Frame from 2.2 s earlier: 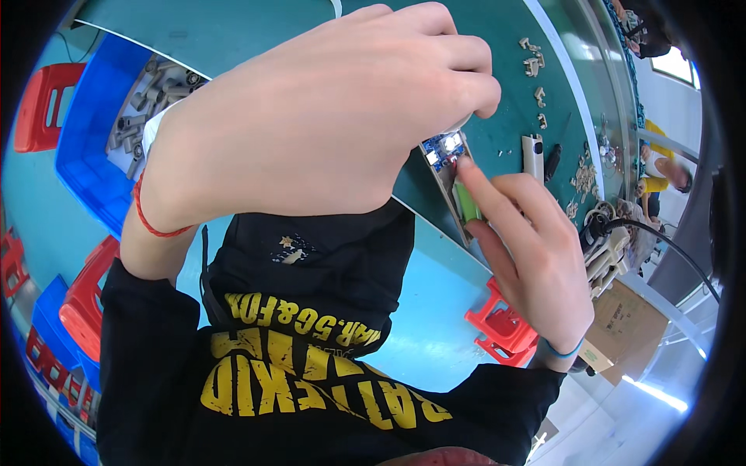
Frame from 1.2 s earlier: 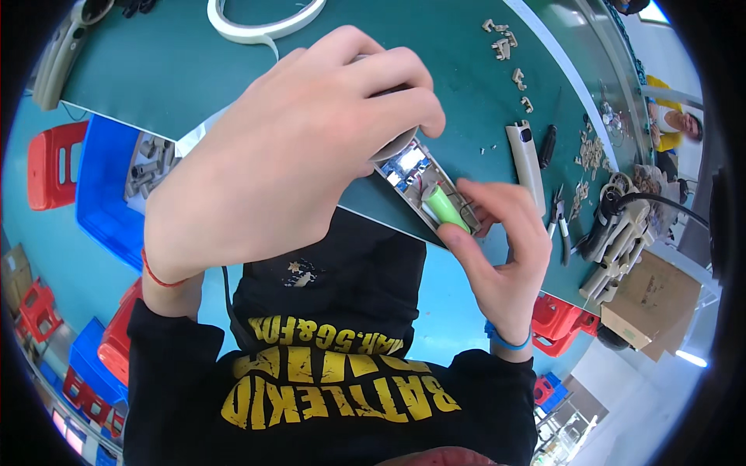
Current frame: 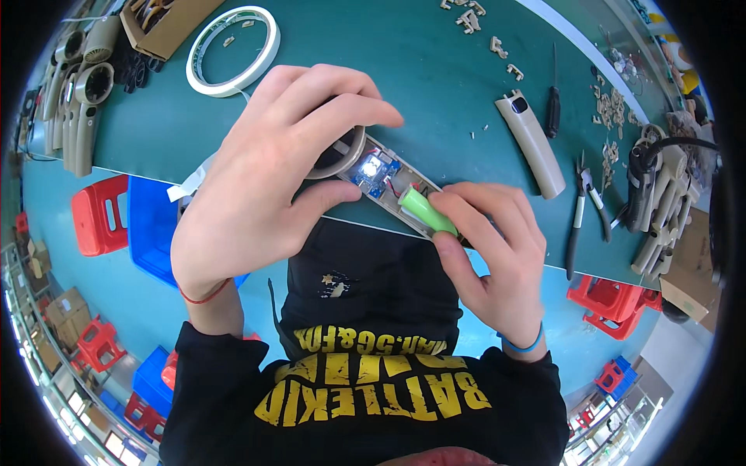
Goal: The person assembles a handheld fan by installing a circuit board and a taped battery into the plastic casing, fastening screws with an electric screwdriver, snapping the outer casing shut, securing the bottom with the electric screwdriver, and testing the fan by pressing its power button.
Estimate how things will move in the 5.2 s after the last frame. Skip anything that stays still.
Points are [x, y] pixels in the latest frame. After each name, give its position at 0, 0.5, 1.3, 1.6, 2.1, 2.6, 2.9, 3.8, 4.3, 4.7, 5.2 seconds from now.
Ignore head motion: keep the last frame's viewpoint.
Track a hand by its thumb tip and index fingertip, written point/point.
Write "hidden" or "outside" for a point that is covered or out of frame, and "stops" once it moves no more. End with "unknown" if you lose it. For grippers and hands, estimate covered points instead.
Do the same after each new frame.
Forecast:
green cylindrical battery: [427, 212] [433, 206] [437, 204] [435, 199] [434, 197] [433, 198] [438, 199] [431, 198] [429, 201] [434, 205] [432, 207]
left hand: [334, 191]/[385, 129] [336, 190]/[379, 134] [340, 193]/[377, 142] [339, 190]/[376, 139] [360, 199]/[413, 166] [384, 203]/[416, 179] [383, 201]/[423, 178] [384, 203]/[419, 179] [385, 214]/[427, 176] [368, 213]/[385, 186] [372, 210]/[385, 190]
right hand: [447, 236]/[440, 205] [432, 233]/[441, 194] [440, 230]/[462, 193] [441, 227]/[458, 189] [433, 218]/[449, 186] [432, 216]/[455, 190] [434, 217]/[454, 187] [434, 221]/[451, 189] [432, 224]/[449, 195] [433, 225]/[451, 195] [430, 233]/[447, 202]

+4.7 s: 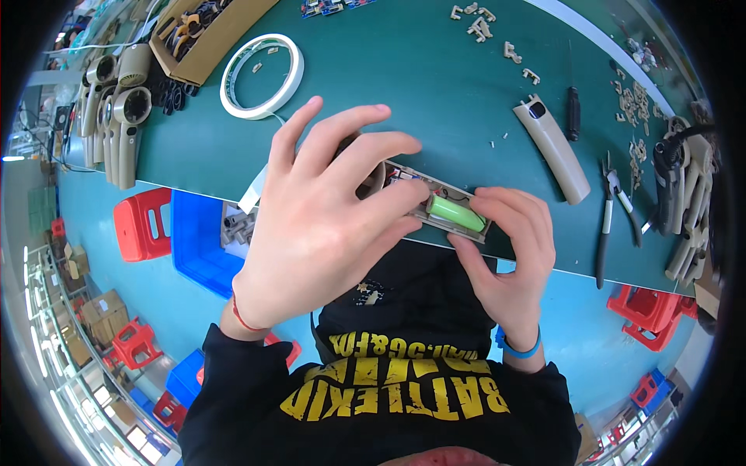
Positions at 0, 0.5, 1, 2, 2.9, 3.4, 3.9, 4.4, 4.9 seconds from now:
beige handheld fan body: [390, 181] [394, 183] [390, 184] [398, 188] [442, 241] [423, 248] [422, 246] [428, 221] [424, 213]
green cylindrical battery: [457, 214] [456, 217] [457, 214] hidden [475, 238] [475, 241] [479, 241] [482, 251] [496, 245]
left hand: [394, 223]/[408, 198] [398, 221]/[409, 202] [397, 216]/[409, 147] [396, 218]/[415, 159] [420, 235]/[427, 198] [425, 232]/[429, 192] [414, 236]/[420, 202] [408, 234]/[411, 212] [410, 232]/[410, 210]
right hand: [459, 235]/[474, 205] [457, 242]/[470, 211] [460, 241]/[475, 197] [498, 245]/[453, 209] [505, 254]/[454, 212] [501, 250]/[455, 215] [492, 255]/[469, 220] [487, 264]/[477, 250] [497, 261]/[499, 222]

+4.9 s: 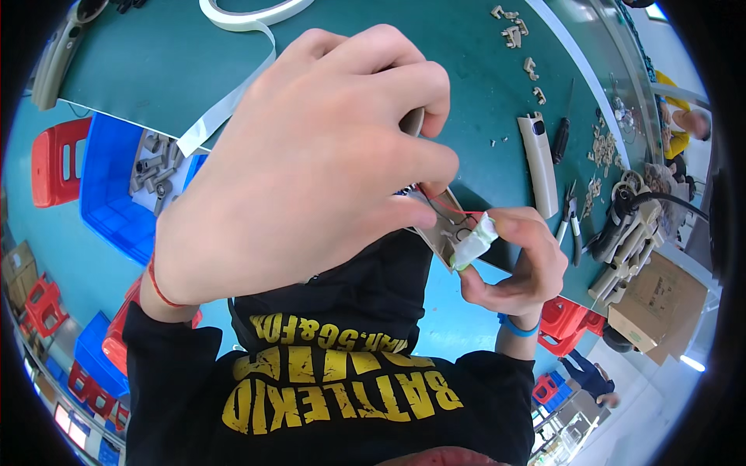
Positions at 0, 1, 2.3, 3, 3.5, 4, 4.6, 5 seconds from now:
beige handheld fan body: [422, 196] [432, 198] [400, 174] [395, 155] [381, 165] stops
green cylindrical battery: [473, 242] [431, 237] [416, 231] [430, 226] [420, 236] [412, 242] [414, 235] [414, 236]
left hand: [396, 214]/[411, 190] [407, 195]/[432, 188] [394, 179]/[409, 179] [393, 174]/[430, 145] [399, 209]/[423, 92] [391, 188]/[428, 95] [389, 197]/[442, 120] [387, 200]/[441, 117]
right hand: [463, 257]/[490, 221] [478, 258]/[448, 218] [444, 262]/[422, 218] [429, 260]/[424, 188] [425, 256]/[407, 194] [406, 260]/[418, 216] [400, 256]/[421, 218] [400, 255]/[425, 225]

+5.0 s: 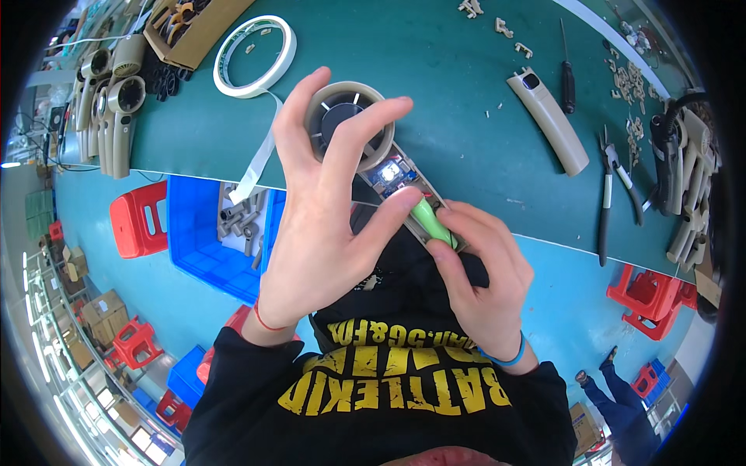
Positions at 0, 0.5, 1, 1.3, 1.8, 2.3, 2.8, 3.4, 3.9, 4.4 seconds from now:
beige handheld fan body: [387, 170] [385, 171] [427, 162] [408, 141] [441, 139] [434, 145] [444, 146] [448, 126] [434, 132] [419, 157]
green cylindrical battery: [430, 221] [428, 226] [466, 235] [471, 210] [489, 207] [480, 221] [487, 214] hidden hidden hidden
beige handle cover with display window: [550, 120] [550, 120] [550, 120] [550, 120] [598, 143] [583, 167] [561, 169] [488, 173] [471, 174] [466, 199]
left hand: [400, 194]/[403, 111] [404, 211]/[404, 106] [416, 212]/[329, 74] [386, 145]/[385, 62] [414, 133]/[396, 43] [436, 154]/[406, 43] [437, 153]/[414, 55] [442, 159]/[399, 50] [440, 158]/[398, 57] [438, 195]/[385, 36]
right hand: [433, 245]/[442, 211] [427, 251]/[442, 203] [430, 250]/[464, 172] [490, 224]/[508, 154] [618, 142]/[588, 108] [591, 142]/[567, 127] [559, 151]/[546, 134] [466, 193]/[487, 124] [441, 186]/[464, 118] [464, 236]/[458, 212]

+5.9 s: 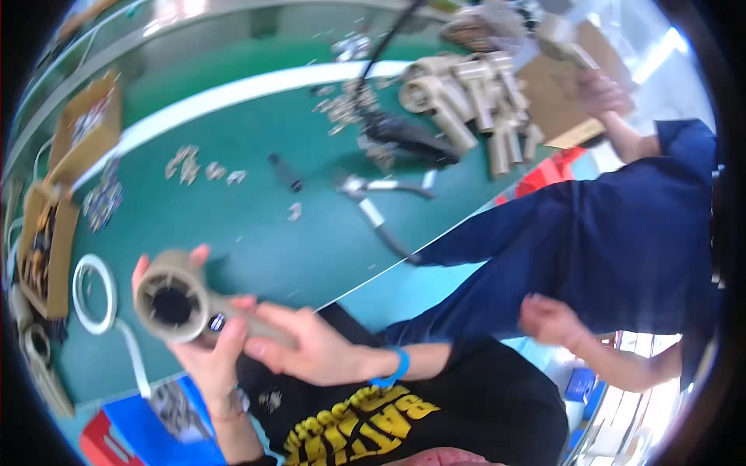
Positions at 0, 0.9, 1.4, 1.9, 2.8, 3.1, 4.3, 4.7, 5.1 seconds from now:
beige handheld fan body: [210, 318] [190, 269] [206, 266] [212, 265] [187, 282] [190, 275] [218, 265] [222, 268] [224, 276]
beige handle cover with display window: [248, 329] [210, 313] [225, 304] [230, 304] [210, 318] [212, 315] [239, 308] [238, 311] [236, 315]
small beige button piece: [295, 212] [239, 267] [203, 305] [203, 301] hidden hidden [210, 300] [216, 300] [221, 307]
left hand: [246, 315]/[148, 251] [215, 301]/[220, 243] [243, 309]/[223, 246] [248, 309]/[221, 238] [215, 299]/[211, 248] [211, 293]/[216, 246] [254, 315]/[228, 243] [258, 315]/[233, 242] [253, 312]/[237, 249]
right hand: [252, 344]/[237, 301] [368, 170]/[361, 161] [249, 299]/[230, 288] [247, 292]/[228, 281] [384, 212]/[382, 207] [440, 121]/[434, 99] [250, 291]/[231, 283] [255, 296]/[236, 284] [256, 304]/[244, 292]

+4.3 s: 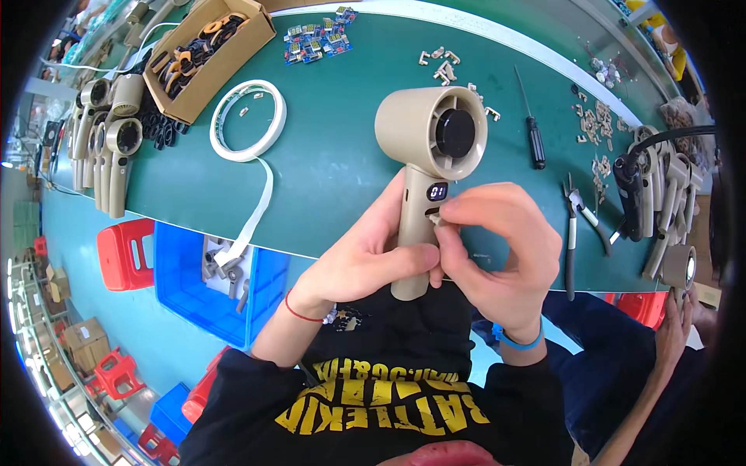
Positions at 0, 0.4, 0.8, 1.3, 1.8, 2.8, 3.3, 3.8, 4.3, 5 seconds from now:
beige handheld fan body: [427, 181] [431, 187] [431, 196] [428, 208] [429, 213] [425, 200] [464, 280] [358, 312] [417, 333] [392, 313]
beige handle cover with display window: [420, 235] [419, 238] [417, 242] [416, 244] [419, 246] [412, 247] [409, 298] [355, 306] [416, 338] [390, 322]
small beige button piece: [435, 218] [436, 222] [433, 231] [429, 238] hidden hidden hidden hidden hidden hidden
black electric screwdriver: [631, 196] [631, 196] [631, 196] [631, 196] [631, 196] [631, 196] [631, 196] [631, 196] [652, 202] [631, 272]
left hand: [435, 254]/[445, 165] [444, 256]/[452, 169] [445, 252]/[456, 178] [437, 248]/[454, 193] [434, 249]/[453, 198] [436, 237]/[451, 182] [396, 317]/[425, 246] [322, 280]/[385, 295] [444, 350]/[427, 349] [438, 329]/[441, 304]
right hand: [449, 228]/[452, 211] [449, 235]/[452, 215] [445, 244]/[452, 227] [432, 248]/[481, 162] [437, 249]/[459, 158] [442, 236]/[440, 174] [537, 308]/[512, 190] [610, 209]/[645, 178] [666, 199]/[680, 142] [661, 286]/[698, 243]

